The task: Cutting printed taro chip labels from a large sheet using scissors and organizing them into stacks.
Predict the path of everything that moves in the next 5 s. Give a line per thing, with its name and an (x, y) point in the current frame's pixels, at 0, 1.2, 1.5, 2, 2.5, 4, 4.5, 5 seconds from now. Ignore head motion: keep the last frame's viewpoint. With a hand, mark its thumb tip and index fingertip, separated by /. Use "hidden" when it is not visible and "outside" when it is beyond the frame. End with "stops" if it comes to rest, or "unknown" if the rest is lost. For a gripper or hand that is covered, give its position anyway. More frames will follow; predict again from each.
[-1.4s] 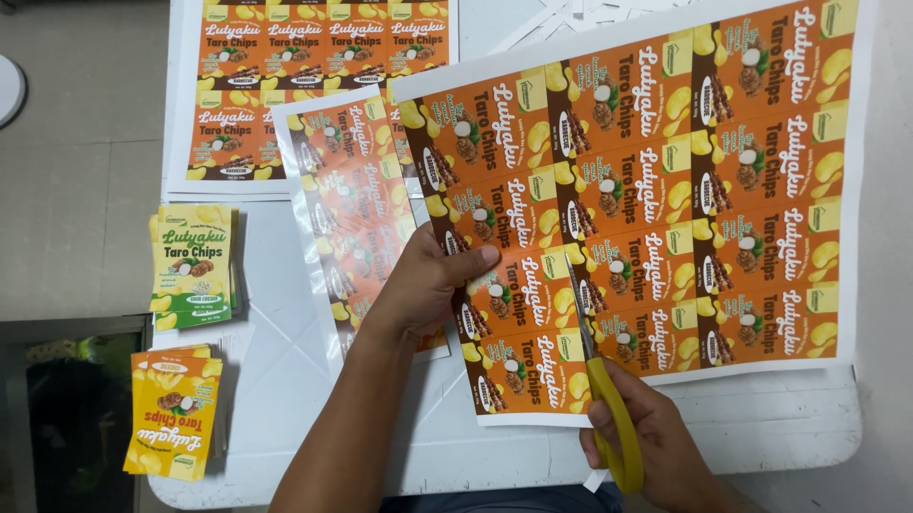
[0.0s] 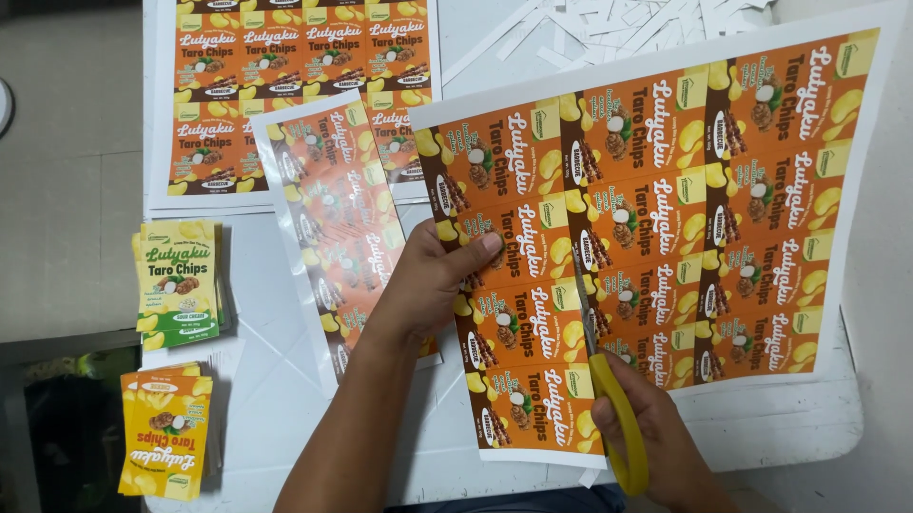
yellow-handled scissors: (602, 376) (608, 362) (608, 362) (608, 363) (617, 354) (621, 365) stops
large orange taro chip label sheet: (678, 228) (693, 254) (695, 255) (698, 257) (703, 274) (701, 281) (700, 280) (711, 302)
strip of four orange labels: (514, 278) (531, 302) (531, 301) (533, 303) (543, 319) (545, 324) (547, 326) (550, 340)
left hand: (499, 241)/(506, 233) (514, 256)/(516, 255) (514, 255)/(499, 274) (517, 256)/(503, 278) (527, 268)/(527, 270) (530, 275)/(541, 260) (530, 274)/(528, 268) (535, 240)/(541, 233)
right hand: (597, 397)/(576, 357) (607, 386)/(600, 342) (603, 383)/(580, 357) (604, 383)/(585, 347) (613, 371)/(580, 338) (592, 384)/(582, 323) (589, 385)/(579, 323) (608, 373)/(587, 323)

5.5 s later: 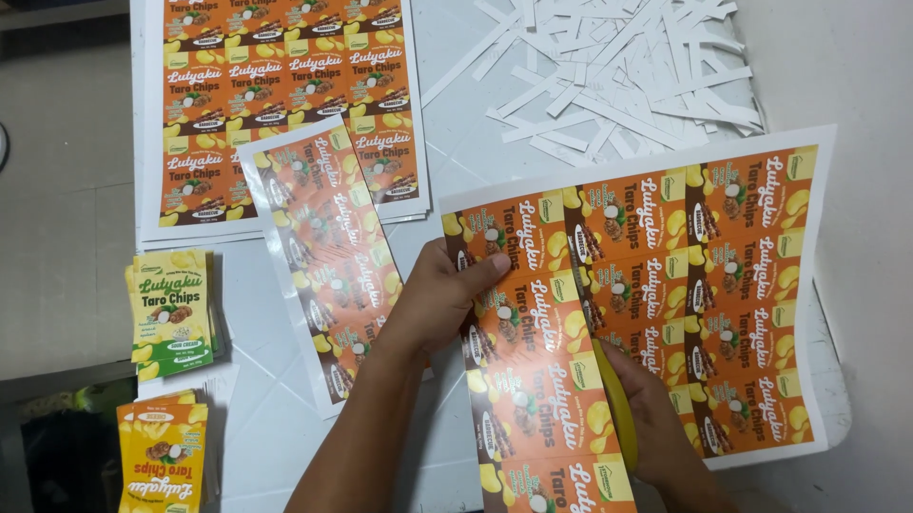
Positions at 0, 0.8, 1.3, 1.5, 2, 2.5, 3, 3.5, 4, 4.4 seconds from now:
yellow-handled scissors: (606, 370) (610, 352) (609, 357) (608, 334) (606, 329) (604, 318) (657, 326) (685, 357) (690, 343) (692, 363)
large orange taro chip label sheet: (685, 311) (702, 330) (686, 333) (695, 339) (697, 340) (701, 343) (685, 346) stops
strip of four orange labels: (531, 359) (536, 375) (537, 375) (539, 382) (538, 381) (538, 385) (418, 294) (363, 278) (359, 282) (341, 283)
left hand: (510, 257)/(517, 247) (519, 277)/(527, 272) (519, 278)/(520, 273) (524, 286)/(531, 280) (523, 287)/(530, 276) (525, 292)/(533, 270) (397, 220)/(378, 207) (311, 196)/(281, 179) (291, 216)/(258, 180) (461, 247)/(447, 225)
right hand: (579, 398)/(564, 337) (604, 365)/(571, 326) (590, 379)/(567, 326) (599, 350)/(563, 326) (598, 349)/(566, 312) (592, 337)/(561, 305) (666, 344)/(616, 323) (699, 376)/(642, 340) (709, 368)/(650, 334) (708, 387)/(648, 350)

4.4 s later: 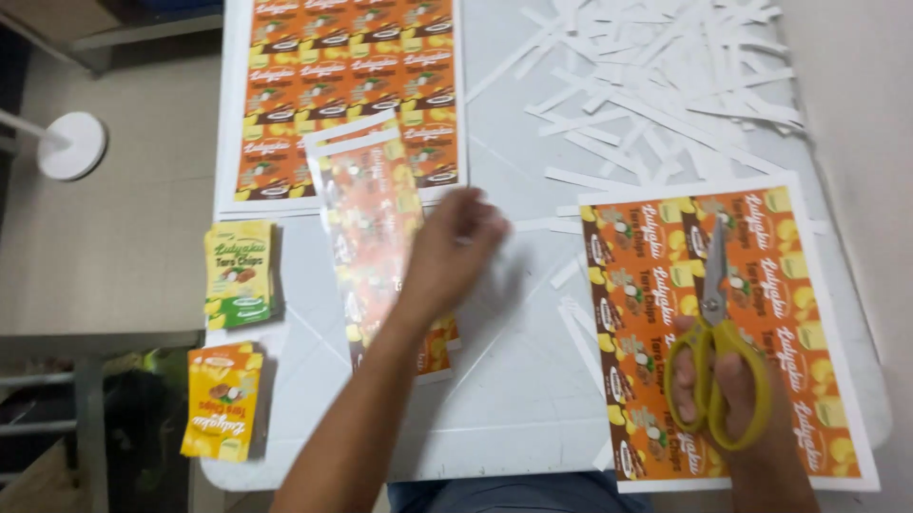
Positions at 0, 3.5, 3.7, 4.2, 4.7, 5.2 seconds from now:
yellow-handled scissors: (715, 339) hidden hidden (644, 385) (627, 389) (626, 403)
large orange taro chip label sheet: (720, 335) (585, 217) (595, 216) (599, 226) (607, 187) (557, 100)
left hand: (496, 220)/(484, 201) (526, 248)/(528, 188) (525, 250)/(526, 191) (535, 236)/(537, 198) (540, 196)/(535, 187) (463, 123)/(458, 138)

